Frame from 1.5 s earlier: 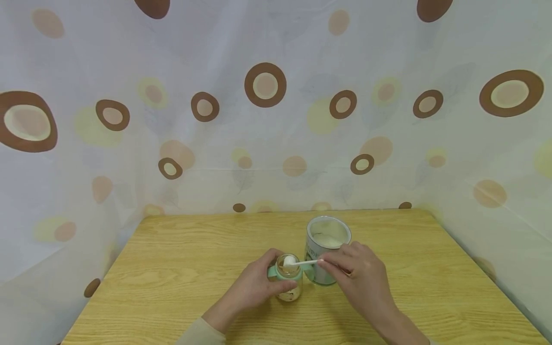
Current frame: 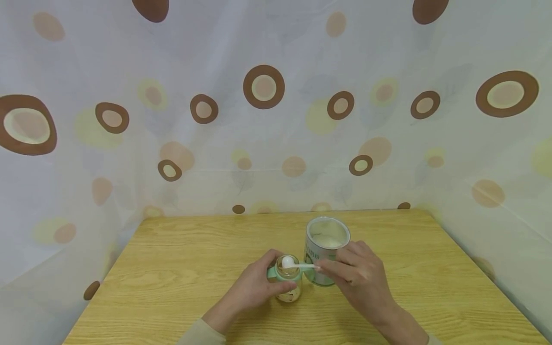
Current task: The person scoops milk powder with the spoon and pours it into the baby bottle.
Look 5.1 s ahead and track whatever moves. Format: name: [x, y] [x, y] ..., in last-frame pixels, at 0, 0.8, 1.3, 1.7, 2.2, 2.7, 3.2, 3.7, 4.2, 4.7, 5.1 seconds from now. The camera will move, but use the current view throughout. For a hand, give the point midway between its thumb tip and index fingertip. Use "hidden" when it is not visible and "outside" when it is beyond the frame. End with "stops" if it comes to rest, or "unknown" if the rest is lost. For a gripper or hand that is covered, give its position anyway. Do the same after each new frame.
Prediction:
white plastic measuring spoon: [300, 266] [305, 259] [310, 253] [317, 244] [336, 227] [343, 224] [338, 229] [334, 232] [331, 234] stops
right hand: [322, 264] [326, 254] [335, 247] [344, 237] [362, 221] [364, 220] [356, 224] [348, 228] [343, 230] [341, 231] [340, 233]

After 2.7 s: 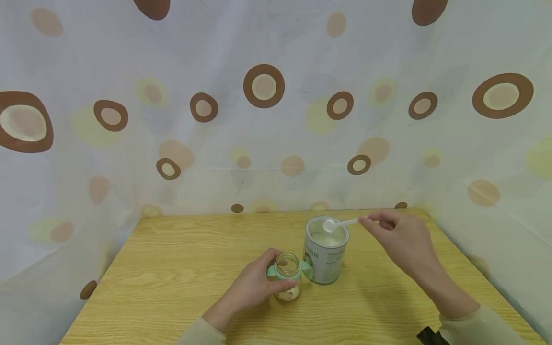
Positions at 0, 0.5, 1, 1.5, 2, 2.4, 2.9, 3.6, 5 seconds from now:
white plastic measuring spoon: [342, 223] [338, 228] [333, 231] [330, 233] [328, 235] [327, 236] [326, 240] [325, 242] [335, 235]
right hand: [363, 218] [355, 223] [347, 227] [343, 229] [340, 230] [339, 232] [335, 236] [331, 238] [355, 226]

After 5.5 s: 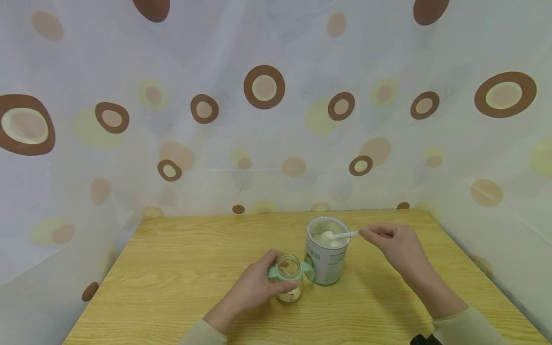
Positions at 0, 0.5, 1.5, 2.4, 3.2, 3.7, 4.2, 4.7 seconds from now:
white plastic measuring spoon: [341, 235] [339, 236] [343, 232] [342, 230] [332, 234] [324, 240] [315, 247] [309, 254]
right hand: [362, 229] [362, 230] [364, 228] [368, 229] [359, 231] [350, 236] [343, 243] [334, 248]

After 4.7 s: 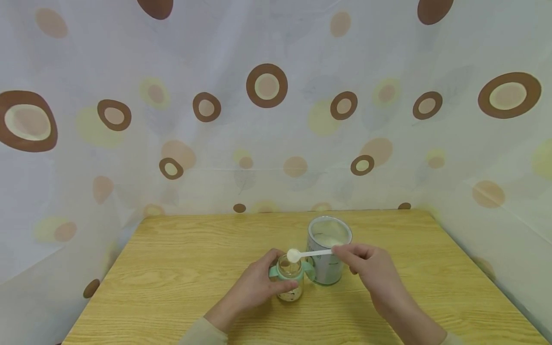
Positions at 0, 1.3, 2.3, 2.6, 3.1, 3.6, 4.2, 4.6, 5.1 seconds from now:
white plastic measuring spoon: [310, 254] [303, 265] [303, 265] [304, 264] [310, 256] [317, 244] [333, 229] [342, 227] [346, 228]
right hand: [336, 248] [323, 263] [327, 266] [328, 265] [334, 253] [342, 241] [359, 228] [366, 226] [368, 225]

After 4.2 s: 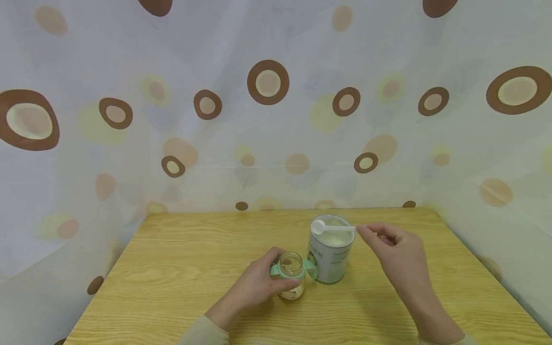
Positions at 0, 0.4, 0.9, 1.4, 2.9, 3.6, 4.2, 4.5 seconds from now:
white plastic measuring spoon: [335, 228] [344, 226] [348, 227] [347, 227] [337, 232] [334, 235] [334, 240] [338, 237]
right hand: [361, 227] [368, 225] [370, 224] [366, 224] [349, 228] [345, 233] [341, 236] [347, 230]

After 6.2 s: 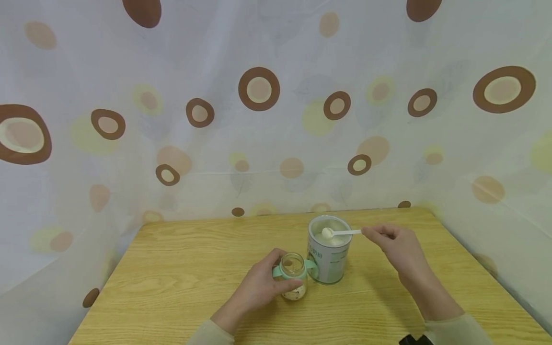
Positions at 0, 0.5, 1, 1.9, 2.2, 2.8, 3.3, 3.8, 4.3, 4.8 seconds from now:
white plastic measuring spoon: [342, 233] [343, 232] [342, 233] [342, 230] [340, 230] [330, 237] [321, 245] [315, 252] [309, 257] [308, 258]
right hand: [364, 231] [364, 230] [366, 232] [379, 235] [373, 236] [356, 235] [347, 244] [338, 246] [330, 251] [331, 254]

